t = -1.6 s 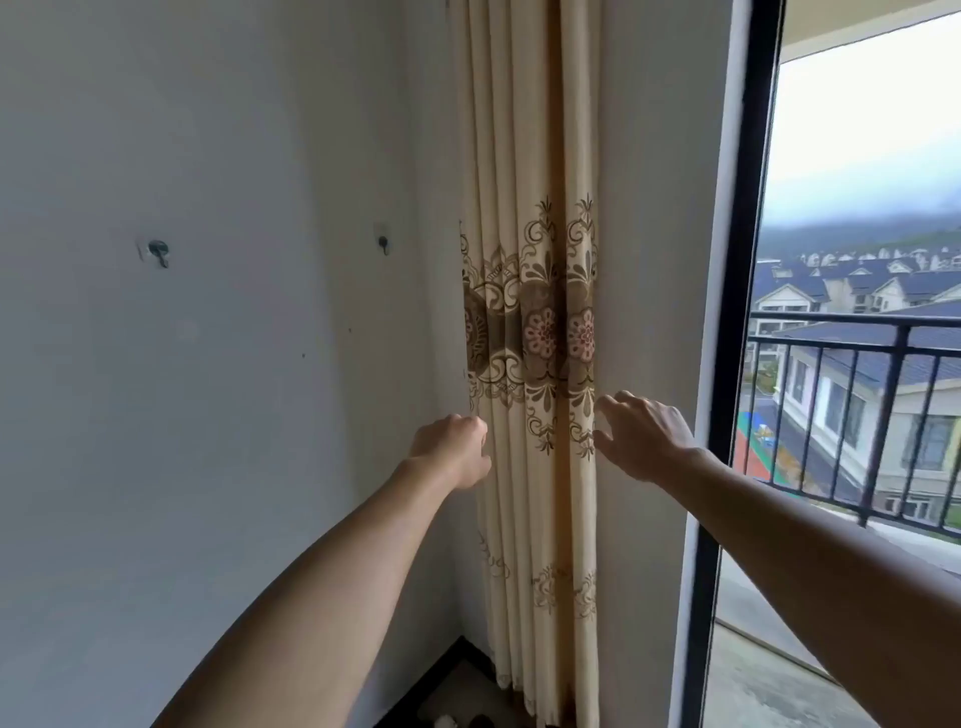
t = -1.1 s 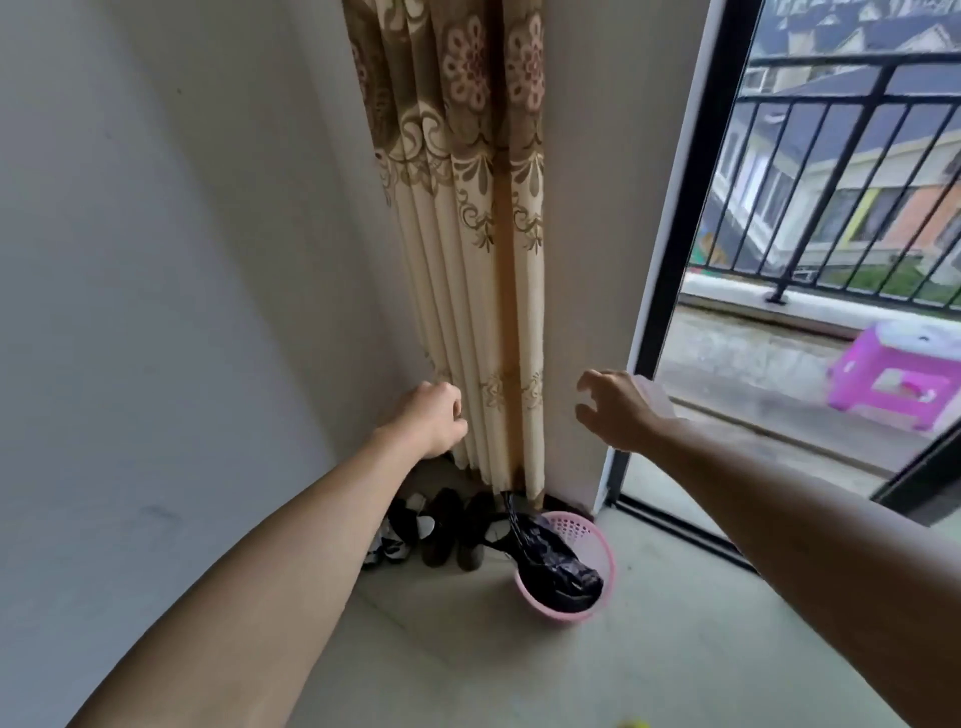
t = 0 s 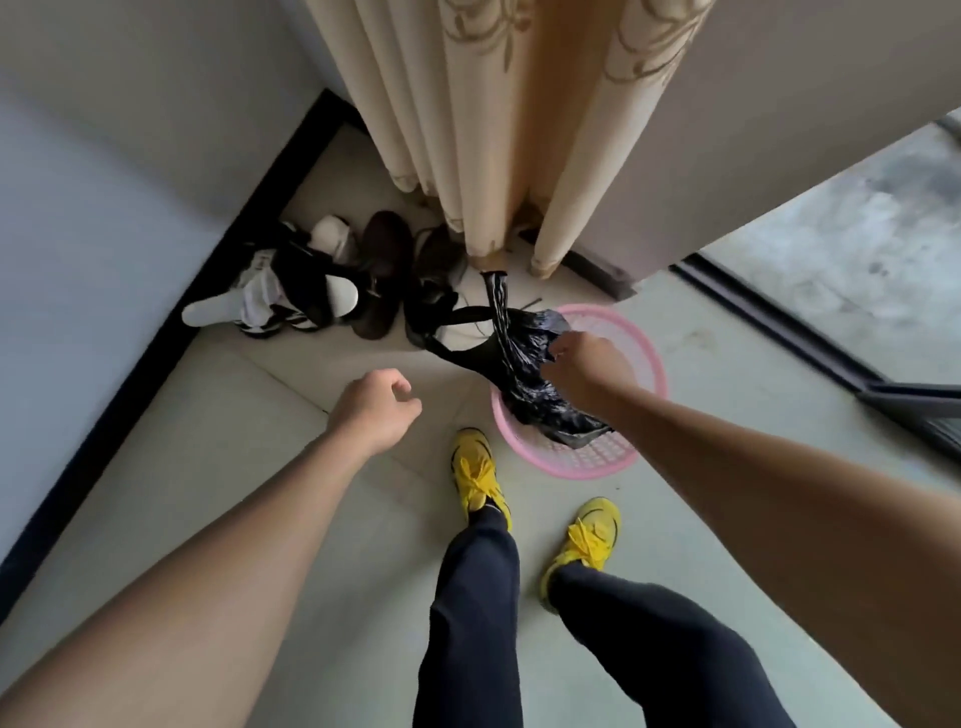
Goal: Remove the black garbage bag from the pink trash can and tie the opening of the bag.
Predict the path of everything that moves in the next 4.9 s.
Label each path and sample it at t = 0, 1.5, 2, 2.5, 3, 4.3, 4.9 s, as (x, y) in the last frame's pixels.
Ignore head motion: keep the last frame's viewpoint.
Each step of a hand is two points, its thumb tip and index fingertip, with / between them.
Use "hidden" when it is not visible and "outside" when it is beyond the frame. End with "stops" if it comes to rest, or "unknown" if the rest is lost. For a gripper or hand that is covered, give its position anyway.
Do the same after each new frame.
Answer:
black garbage bag: (532, 378) (498, 532) (464, 612) (503, 612) (483, 604) (463, 593) (450, 614)
left hand: (418, 399)/(410, 393) (344, 578)/(327, 654) (372, 650)/(370, 613) (512, 616)/(508, 602) (469, 606)/(466, 621) (481, 565)/(497, 564) (416, 530)/(435, 519)
right hand: (555, 370)/(555, 373) (710, 612)/(682, 583) (579, 647)/(556, 635) (558, 605)/(544, 594) (513, 647)/(524, 570) (477, 551)/(462, 559) (447, 602)/(460, 616)

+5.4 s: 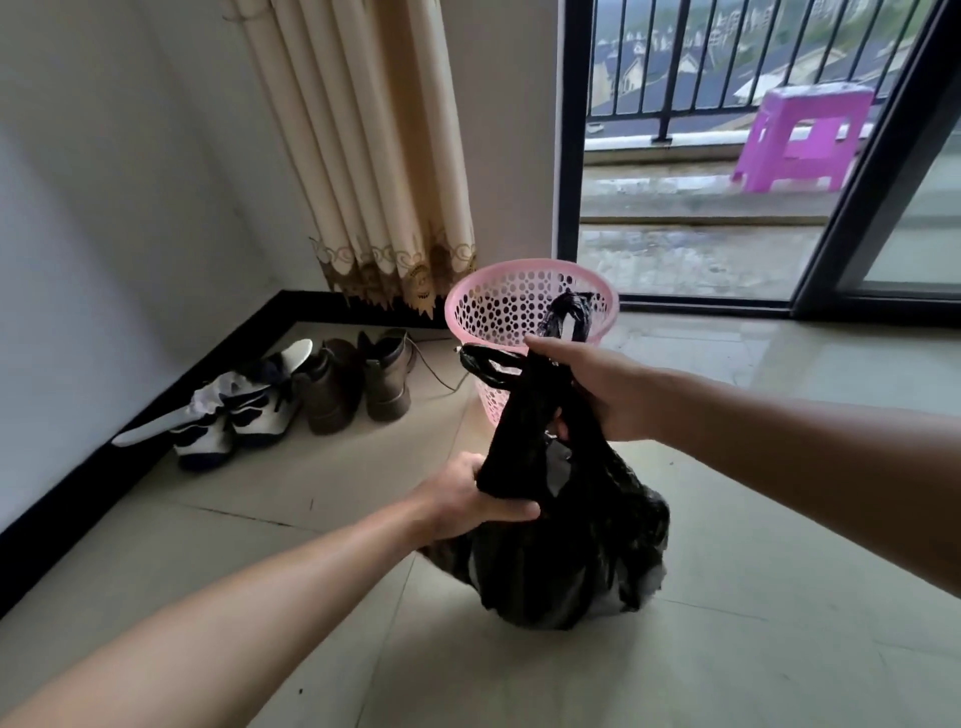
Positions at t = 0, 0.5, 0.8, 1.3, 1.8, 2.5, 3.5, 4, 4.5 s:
black garbage bag: (559, 525) (491, 508) (510, 534) (491, 528) (511, 546) (518, 557) (536, 562) (536, 574) (531, 570)
left hand: (537, 517)/(524, 498) (516, 392)/(529, 406) (497, 436)/(487, 459) (476, 435)/(459, 464) (460, 471)/(462, 477) (500, 467)/(511, 489) (505, 424)/(534, 474) (534, 408)/(539, 426) (505, 404)/(501, 404)
right hand: (518, 351)/(530, 387) (570, 336)/(582, 339) (541, 372)/(556, 393) (548, 358)/(532, 357) (519, 445)/(532, 460) (556, 420)/(561, 409) (580, 394)/(585, 376) (577, 408)/(582, 399) (573, 408)/(551, 385)

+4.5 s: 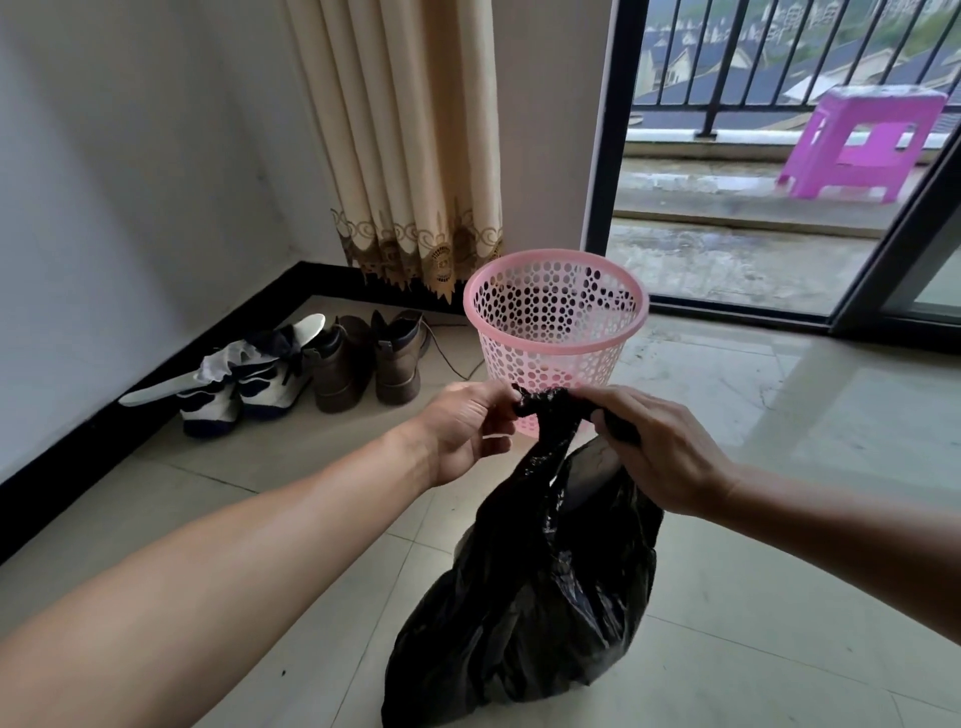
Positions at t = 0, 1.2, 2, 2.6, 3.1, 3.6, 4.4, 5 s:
black garbage bag: (533, 585) (530, 554) (534, 591) (507, 530) (540, 632) (518, 602) (522, 562) (522, 563)
left hand: (520, 403)/(516, 402) (492, 488)/(451, 497) (437, 441)/(459, 434) (455, 336)/(467, 331) (491, 356)/(503, 351) (486, 467)/(493, 466) (537, 517)/(545, 470) (490, 487)/(518, 502)
right hand: (595, 415)/(573, 387) (655, 371)/(654, 375) (583, 445)/(576, 454) (524, 430)/(528, 450) (495, 495)/(532, 506) (526, 479)/(555, 504) (574, 413)/(566, 439) (590, 489)/(573, 458)

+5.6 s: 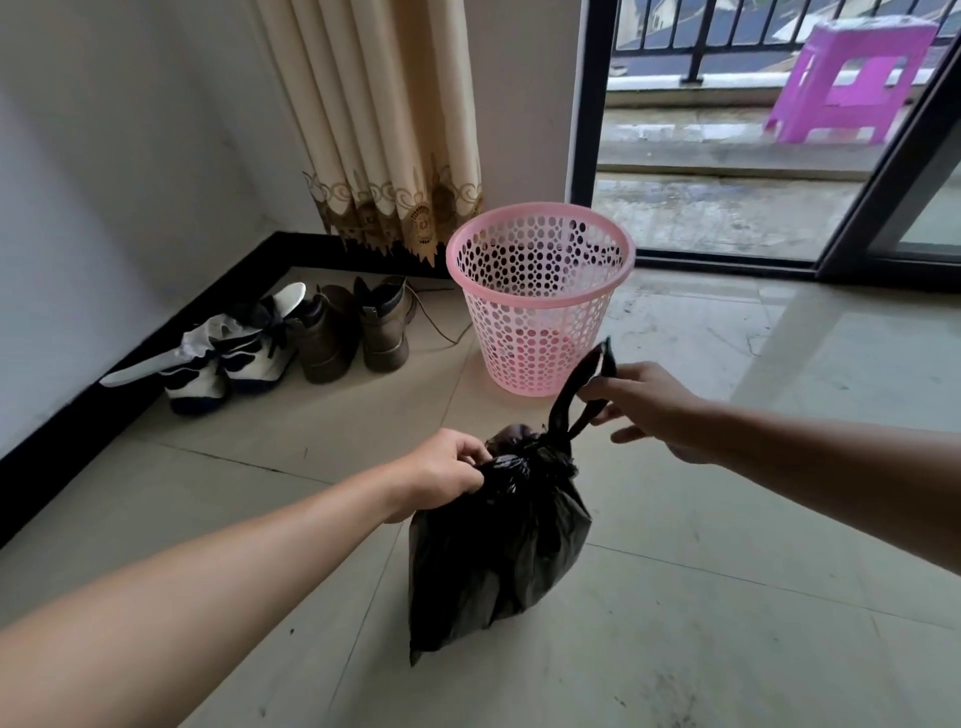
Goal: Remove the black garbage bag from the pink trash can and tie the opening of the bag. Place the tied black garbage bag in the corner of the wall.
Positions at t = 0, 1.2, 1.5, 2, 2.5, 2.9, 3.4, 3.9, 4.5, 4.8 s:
black garbage bag: (495, 534) (526, 550) (538, 547) (618, 507) (627, 517) (605, 505) (680, 392) hidden hidden hidden
left hand: (474, 486)/(495, 484) (534, 456)/(530, 455) (510, 462)/(503, 472) (574, 424)/(590, 412) (614, 433)/(613, 442) (562, 448)/(570, 450) (480, 564)/(479, 563) unknown
right hand: (577, 393)/(575, 403) (631, 390)/(638, 404) (643, 367)/(652, 379) (700, 338)/(723, 349) (732, 343)/(754, 354) (675, 366)/(679, 377) (802, 410)/(827, 423) unknown

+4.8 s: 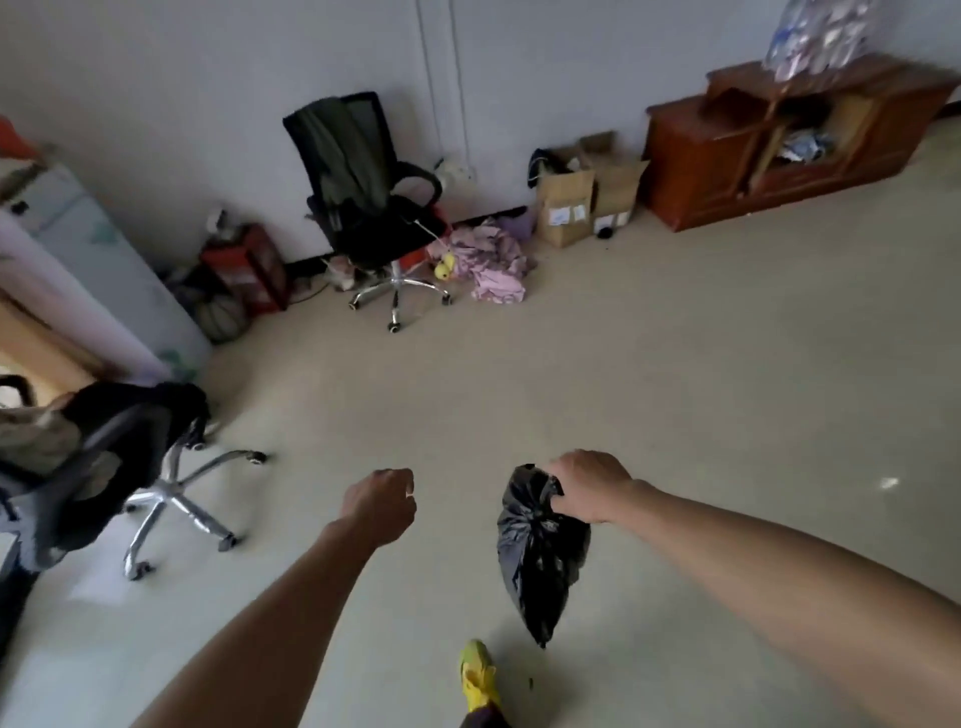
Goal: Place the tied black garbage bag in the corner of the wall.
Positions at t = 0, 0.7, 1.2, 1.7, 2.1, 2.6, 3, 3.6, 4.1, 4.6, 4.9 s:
black garbage bag: (541, 549) (707, 372) (824, 301) (934, 251) outside outside outside outside outside outside outside
left hand: (407, 493)/(411, 488) (672, 190)/(676, 195) (821, 112)/(822, 117) (947, 68)/(947, 74) outside outside outside outside outside outside outside
right hand: (559, 499)/(567, 492) (775, 225)/(786, 225) (925, 140)/(934, 141) outside outside outside outside outside outside outside outside

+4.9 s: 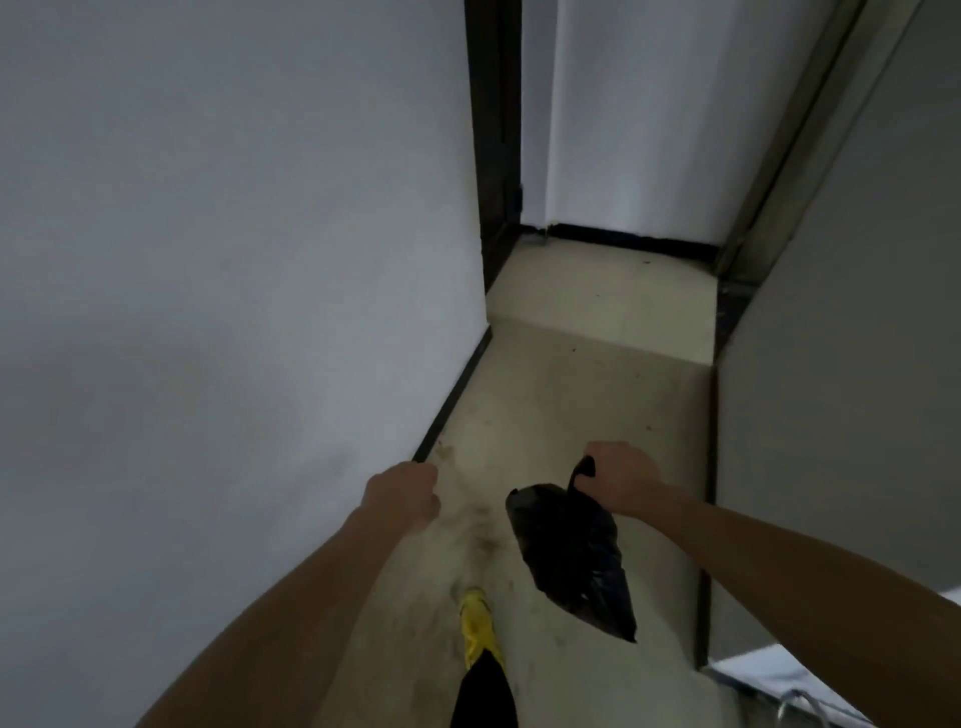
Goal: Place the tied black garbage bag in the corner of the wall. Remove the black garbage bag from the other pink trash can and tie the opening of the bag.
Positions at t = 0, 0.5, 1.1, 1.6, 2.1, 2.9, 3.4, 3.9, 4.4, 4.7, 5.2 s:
black garbage bag: (571, 554) (540, 395) (525, 355) (513, 349) (493, 379) (513, 367) (513, 367) hidden hidden hidden hidden
left hand: (434, 488)/(433, 485) (451, 301)/(452, 303) (475, 271)/(473, 278) (469, 284)/(468, 290) (483, 337)/(481, 340) (483, 319)/(478, 327) (423, 435)/(417, 445) outside outside unknown
right hand: (578, 475)/(592, 474) (536, 287)/(547, 287) (523, 253)/(532, 247) (509, 262)/(513, 258) (495, 313)/(499, 315) (490, 298)/(486, 304) (401, 368)/(395, 378) (255, 665)/(244, 685) outside unknown

